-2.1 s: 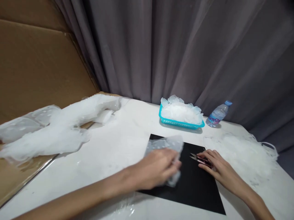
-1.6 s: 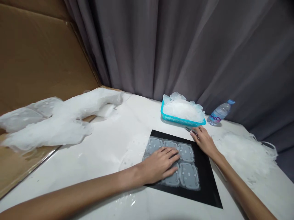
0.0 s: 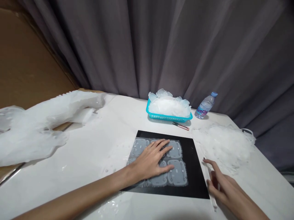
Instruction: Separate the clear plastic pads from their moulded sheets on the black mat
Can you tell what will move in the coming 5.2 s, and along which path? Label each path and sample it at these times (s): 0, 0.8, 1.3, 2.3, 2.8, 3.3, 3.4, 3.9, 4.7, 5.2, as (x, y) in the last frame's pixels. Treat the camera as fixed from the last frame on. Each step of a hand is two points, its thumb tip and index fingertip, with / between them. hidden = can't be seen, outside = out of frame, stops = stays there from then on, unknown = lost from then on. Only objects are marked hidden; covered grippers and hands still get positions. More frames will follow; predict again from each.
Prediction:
long white tweezers: (209, 185) (202, 149) (202, 155) (198, 162) (198, 164) (200, 164) (198, 163) (205, 163) (195, 173) (210, 128)
clear plastic pad: (174, 149) (174, 149) (174, 149) (174, 149) (174, 149) (174, 149) (174, 149) (174, 149) (175, 148) (186, 124)
left hand: (174, 169)/(173, 147) (179, 168)/(176, 153) (178, 167)/(176, 152) (179, 167)/(176, 152) (178, 167)/(175, 152) (178, 167)/(176, 151) (177, 166)/(176, 151) (178, 167)/(176, 151) (177, 167)/(170, 141) (177, 168)/(170, 139)
right hand: (206, 178)/(202, 163) (189, 145)/(197, 160) (183, 158)/(182, 159) (181, 160)/(180, 162) (182, 160)/(180, 161) (182, 161)/(181, 162) (182, 161)/(180, 162) (186, 159)/(185, 161) (178, 163)/(172, 155) (196, 118)/(192, 121)

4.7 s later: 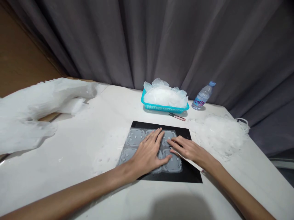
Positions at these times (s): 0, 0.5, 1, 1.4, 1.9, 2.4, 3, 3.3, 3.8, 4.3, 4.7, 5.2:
long white tweezers: (188, 161) (204, 118) (225, 111) (211, 119) (191, 131) (193, 130) (173, 148) (170, 151) (171, 162) (183, 146) (191, 134) (151, 154)
clear moulded plastic sheet: (152, 150) (151, 151) (151, 152) (151, 152) (152, 157) (152, 157) (144, 156) (144, 157) (145, 156) (146, 156) (142, 158) (138, 165)
clear plastic pad: (169, 138) (182, 115) (198, 103) (189, 116) (165, 134) (167, 134) (173, 121) (173, 121) (173, 121) (173, 121) hidden hidden
clear plastic pad: (152, 136) (152, 136) (152, 136) (152, 136) (152, 136) (152, 136) (152, 136) (152, 136) (152, 139) (165, 129) (175, 122) (167, 131)
left hand: (171, 156)/(165, 132) (171, 157)/(165, 130) (171, 158)/(168, 135) (171, 154)/(162, 128) (168, 145)/(168, 135) (169, 148)/(168, 135) (148, 162)/(150, 152) (150, 170)/(152, 151) (150, 168)/(153, 151) (149, 168)/(151, 150) (144, 165)/(148, 151) (129, 170)/(134, 153)
right hand: (172, 152)/(166, 145) (191, 108)/(188, 112) (207, 100)/(200, 107) (193, 112)/(190, 116) (177, 129)/(173, 132) (179, 127)/(175, 131) (157, 148)/(158, 150) (155, 151)/(155, 152) (155, 152)/(152, 151) unknown

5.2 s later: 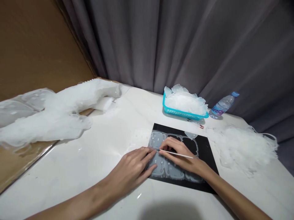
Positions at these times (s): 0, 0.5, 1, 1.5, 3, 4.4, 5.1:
long white tweezers: (177, 154) (174, 162) (174, 156) (174, 168) (179, 159) (205, 126) (199, 138)
clear moulded plastic sheet: (168, 163) (166, 163) (167, 163) (166, 163) (170, 166) (178, 165) (178, 164)
clear plastic pad: (158, 139) (158, 139) (158, 139) (158, 139) (188, 137) stops
clear plastic pad: hidden hidden hidden hidden (157, 140) (184, 121) (168, 142)
left hand: (155, 166)/(158, 151) (156, 165)/(159, 153) (155, 165)/(158, 151) (155, 165)/(157, 152) (151, 166)/(157, 154) (153, 164)/(155, 155) (176, 141)/(174, 141)
right hand: (162, 152)/(162, 153) (160, 154)/(157, 154) (161, 152)/(162, 156) (161, 148)/(157, 145) (164, 153)/(164, 154) (192, 118)/(187, 119) (180, 138)/(174, 141)

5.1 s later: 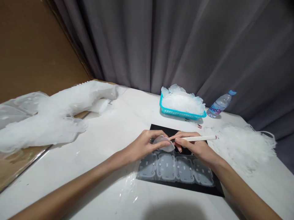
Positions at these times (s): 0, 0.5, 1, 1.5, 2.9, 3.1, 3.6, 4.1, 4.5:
long white tweezers: (195, 139) (199, 149) (193, 157) (186, 159) (197, 136) (199, 133) (206, 166) (181, 167) (176, 168)
clear moulded plastic sheet: (175, 167) (175, 167) (175, 167) (175, 167) (178, 161) (179, 162) (182, 157) (181, 157) (182, 160)
clear plastic pad: (164, 144) (162, 150) (160, 146) (155, 139) (172, 125) (186, 123) (188, 127) stops
clear plastic pad: (147, 166) (147, 166) (147, 166) (147, 166) (157, 145) (160, 146) (160, 148) stops
clear plastic pad: (166, 167) (166, 167) (166, 167) (166, 167) (170, 159) (170, 159) (175, 155) hidden hidden
left hand: (171, 142)/(171, 142) (170, 145)/(167, 148) (168, 139)/(163, 142) (163, 142)/(155, 136) (163, 148)/(164, 134) (162, 157)/(164, 145) (161, 161)/(164, 151) (154, 174)/(159, 160) (153, 173)/(159, 160)
right hand: (176, 139)/(170, 142) (176, 139)/(170, 144) (170, 145)/(169, 149) (165, 147)/(164, 152) (179, 124)/(179, 128) (190, 123)/(190, 122) (194, 148)/(194, 145) (165, 160)/(163, 162) (161, 161)/(159, 163)

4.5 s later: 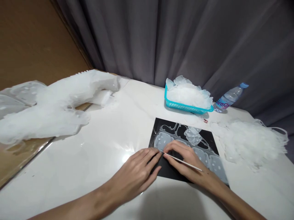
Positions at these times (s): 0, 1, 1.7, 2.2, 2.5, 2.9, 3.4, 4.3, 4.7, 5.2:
long white tweezers: (183, 162) (181, 177) (186, 178) (186, 175) (184, 174) (212, 125) (219, 128) (223, 128) (189, 151) (208, 117)
clear moulded plastic sheet: (189, 154) (190, 154) (190, 153) (192, 154) (191, 153) (195, 155) (185, 161) (188, 161) (188, 162) (187, 158)
clear plastic pad: (163, 142) (164, 141) (163, 139) (164, 138) (163, 140) (179, 119) (182, 131) (182, 136) (179, 140) (196, 120)
clear plastic pad: hidden (183, 146) hidden hidden hidden hidden (178, 159) (182, 160) (181, 161) (180, 156)
left hand: (159, 167)/(164, 154) (159, 166)/(163, 156) (164, 148)/(162, 156) (166, 147)/(166, 150) (163, 150)/(161, 154) (154, 154)/(152, 158) (157, 143)/(150, 144) (174, 138)/(177, 141) (174, 137)/(173, 144) (172, 147)/(170, 152)
right hand: (167, 155)/(165, 157) (166, 156)/(163, 156) (170, 153)/(163, 147) (169, 152)/(163, 148) (167, 154)/(162, 154) (192, 117)/(188, 122) (195, 125)/(188, 128) (198, 124)/(187, 119) (178, 137)/(172, 137) (200, 113)/(198, 118)

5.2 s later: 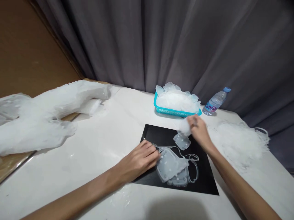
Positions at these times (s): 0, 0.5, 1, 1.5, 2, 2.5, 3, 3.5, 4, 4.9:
long white tweezers: (195, 123) (194, 131) (194, 180) (201, 171) (207, 144) (183, 155) (180, 159) (183, 164) (181, 173) (180, 173)
clear moulded plastic sheet: (174, 166) (171, 165) (168, 165) (173, 159) (175, 153) (173, 146) (173, 147) (173, 146) (174, 148) (175, 148)
clear plastic pad: (167, 164) (161, 161) (160, 162) (157, 147) (160, 147) (160, 145) (160, 145) (161, 145) (161, 145) (160, 142)
left hand: (160, 155)/(158, 160) (153, 136)/(152, 141) (149, 140)/(154, 139) (156, 155)/(158, 143) (158, 177)/(164, 168) (155, 175)/(158, 157) (156, 176)/(159, 157) (156, 176)/(160, 158) (155, 175)/(159, 158) (162, 150)/(162, 157)
right hand: (187, 119)/(186, 124) (190, 124)/(190, 127) (184, 166)/(186, 160) (194, 162)/(187, 155) (198, 137)/(187, 135) (166, 153)/(165, 157) (163, 157)/(163, 159) (166, 158)/(165, 161) (164, 161)/(160, 162) (163, 158)/(157, 157)

